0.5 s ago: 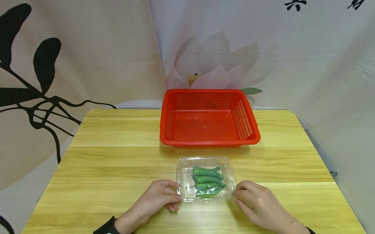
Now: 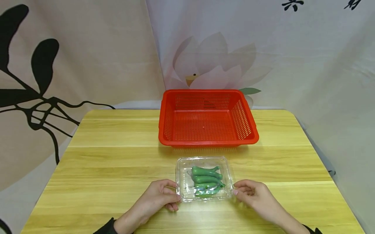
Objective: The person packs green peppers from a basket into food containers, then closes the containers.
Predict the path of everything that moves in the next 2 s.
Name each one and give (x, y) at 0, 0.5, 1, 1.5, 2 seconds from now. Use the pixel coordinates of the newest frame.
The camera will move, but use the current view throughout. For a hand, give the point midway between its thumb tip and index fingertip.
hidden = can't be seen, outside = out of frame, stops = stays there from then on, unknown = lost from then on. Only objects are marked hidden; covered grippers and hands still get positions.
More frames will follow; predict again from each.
right hand: (231, 189) (229, 197) stops

